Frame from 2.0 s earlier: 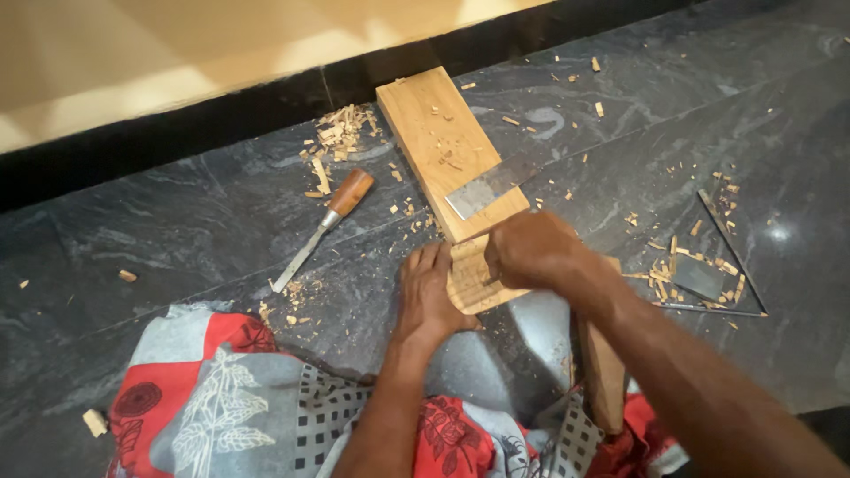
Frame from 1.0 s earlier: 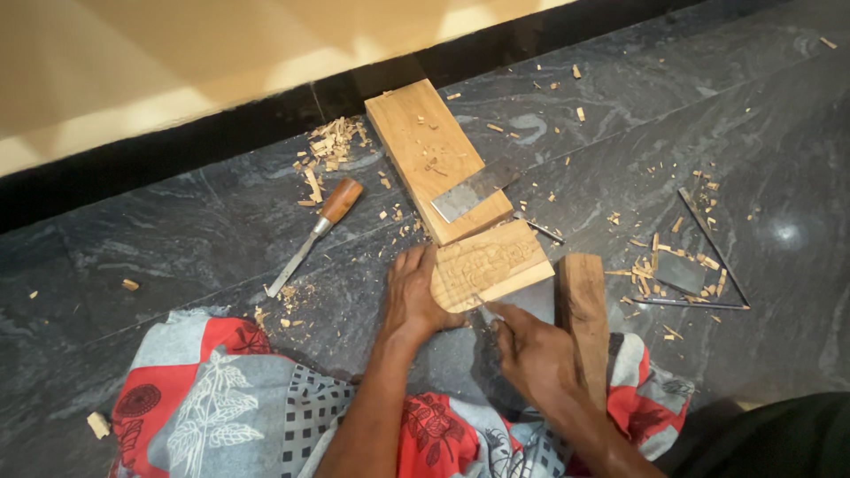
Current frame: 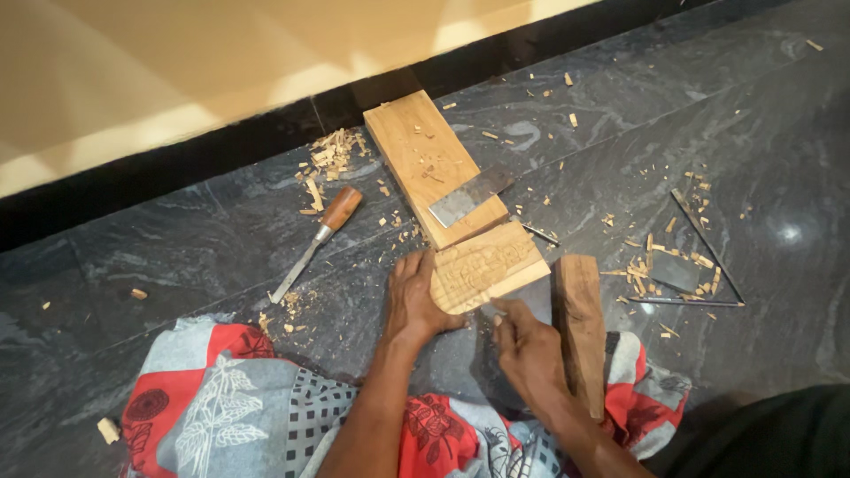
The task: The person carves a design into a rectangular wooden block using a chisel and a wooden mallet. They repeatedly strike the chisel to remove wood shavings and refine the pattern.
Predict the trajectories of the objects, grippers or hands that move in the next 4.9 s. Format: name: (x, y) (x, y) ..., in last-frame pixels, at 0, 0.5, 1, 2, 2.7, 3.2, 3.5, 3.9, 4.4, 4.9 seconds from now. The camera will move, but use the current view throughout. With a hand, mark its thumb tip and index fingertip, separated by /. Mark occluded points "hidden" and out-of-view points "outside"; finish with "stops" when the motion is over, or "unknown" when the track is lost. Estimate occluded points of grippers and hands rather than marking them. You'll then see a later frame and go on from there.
narrow chisel with dark brown handle: (501, 323) (484, 318) (503, 324) (489, 322) stops
right hand: (501, 322)/(496, 303) (495, 329)/(478, 300) (508, 338)/(498, 308) (492, 340)/(480, 303) (499, 350)/(485, 309) (494, 351)/(479, 312) (501, 343)/(486, 307) (496, 352)/(484, 308) (493, 343)/(479, 300) (499, 344)/(486, 308)

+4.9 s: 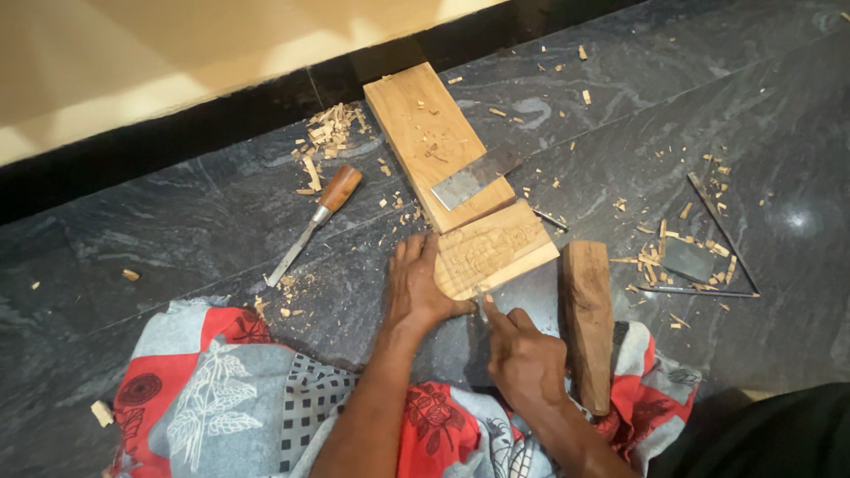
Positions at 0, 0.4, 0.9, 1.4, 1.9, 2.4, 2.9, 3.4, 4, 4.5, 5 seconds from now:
wide chisel with orange wooden handle: (317, 220) (317, 220) (317, 220) (317, 220) (317, 220) (317, 220) (317, 220) (317, 220) (326, 238) (365, 223) (590, 315)
narrow chisel with dark brown handle: (490, 315) (489, 314) (490, 313) (489, 309) (485, 301) (488, 302) (518, 304) (490, 313) (620, 250) stops
left hand: (470, 308)/(435, 231) (474, 307)/(435, 232) (472, 308)/(437, 232) (476, 302)/(437, 234) (474, 302)/(437, 232) (471, 308)/(437, 235) (470, 309)/(441, 237) (475, 308)/(440, 233) (353, 230)/(311, 200) (381, 236)/(373, 220) (484, 288)/(462, 225)
right hand: (501, 339)/(489, 302) (487, 350)/(485, 297) (489, 347)/(480, 294) (490, 330)/(482, 294) (486, 322)/(477, 284) (488, 323)/(480, 287) (521, 327)/(512, 290) (501, 332)/(484, 302) (617, 246)/(614, 231) (591, 302)/(610, 244) (571, 351)/(580, 334)

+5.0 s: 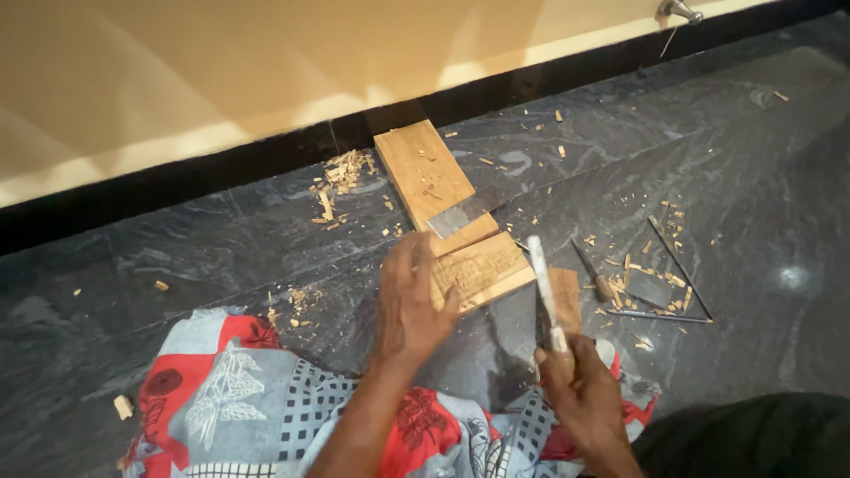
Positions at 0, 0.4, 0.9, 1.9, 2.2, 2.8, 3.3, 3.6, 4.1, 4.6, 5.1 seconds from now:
wide chisel with orange wooden handle: (554, 325) (500, 350) (499, 354) (488, 342) (494, 351) (489, 342) (488, 339) (489, 350) stops
left hand: (459, 296)/(440, 241) (480, 334)/(414, 259) (486, 326)/(412, 260) (482, 320)/(417, 260) stops
right hand: (539, 359)/(549, 345) (508, 390)/(504, 340) (512, 396)/(503, 350) (496, 384)/(490, 341) (509, 405)/(495, 349) (500, 392)/(494, 345) (497, 385)/(492, 342) (503, 390)/(491, 346) (502, 391)/(494, 347) (497, 389)/(486, 340) (491, 390)/(486, 342)

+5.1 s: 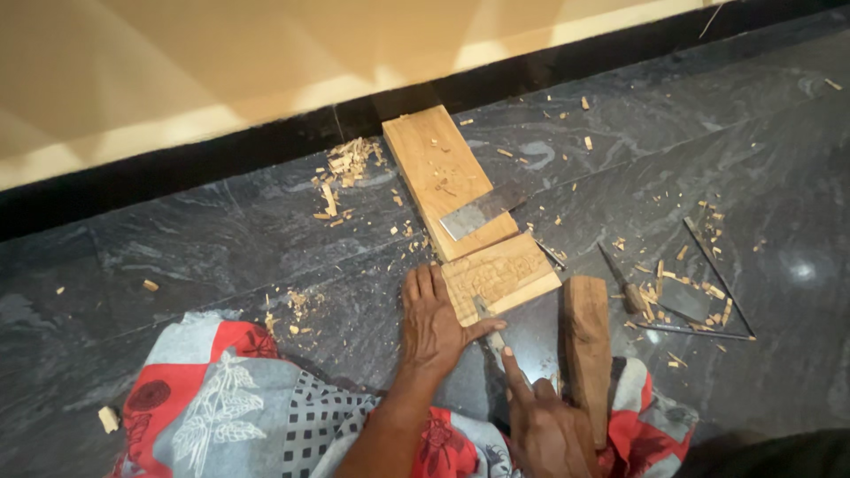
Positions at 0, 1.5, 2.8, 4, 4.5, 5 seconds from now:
left hand: (506, 330)/(436, 265) (507, 325)/(440, 264) (507, 323)/(442, 266) (499, 309)/(438, 261) (507, 331)/(439, 264) (504, 328)/(440, 263)

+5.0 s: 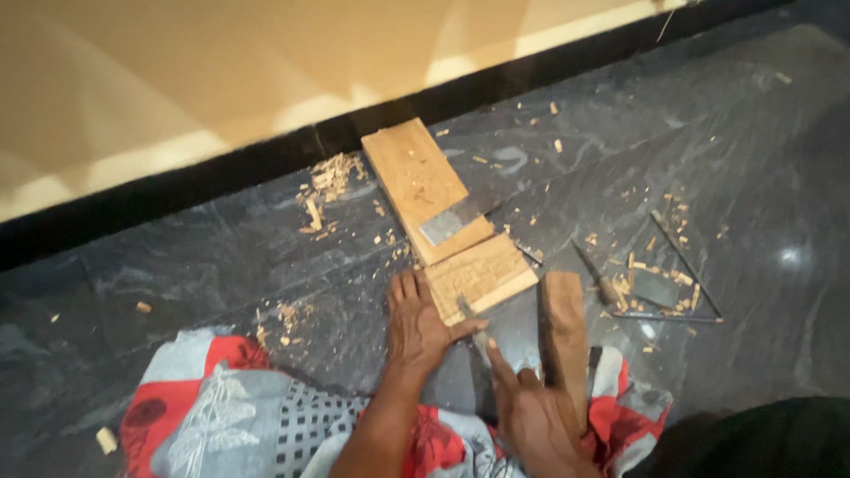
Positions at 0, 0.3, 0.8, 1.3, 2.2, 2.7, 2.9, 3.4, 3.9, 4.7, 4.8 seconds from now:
wide chisel with orange wooden handle: (493, 357) (504, 362) (493, 348) (500, 361) (502, 365) (501, 366) (498, 363) (519, 357) (506, 367) stops
right hand: (498, 386)/(492, 340) (509, 395)/(503, 347) (499, 384)/(491, 337) (507, 395)/(496, 352) (509, 404)/(499, 350) (514, 407)/(501, 356) (505, 398)/(496, 351) (526, 401)/(519, 349) (514, 407)/(506, 346) (516, 408)/(500, 355) (514, 409)/(503, 355)

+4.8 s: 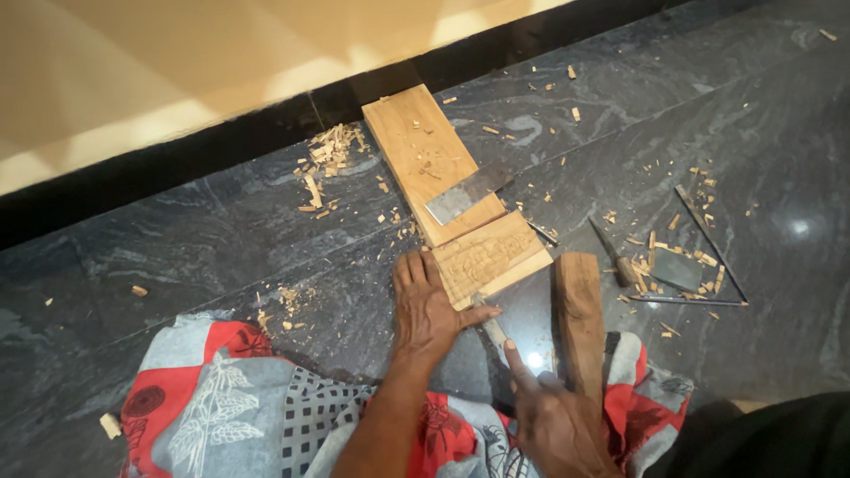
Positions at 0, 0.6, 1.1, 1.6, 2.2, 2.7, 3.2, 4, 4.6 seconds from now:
right hand: (523, 399)/(513, 345) (529, 391)/(524, 335) (524, 396)/(518, 335) (524, 394)/(516, 336) (523, 392)/(513, 336) (513, 383)/(504, 330) (523, 389)/(514, 336) (520, 385)/(514, 335) (525, 383)/(517, 328)

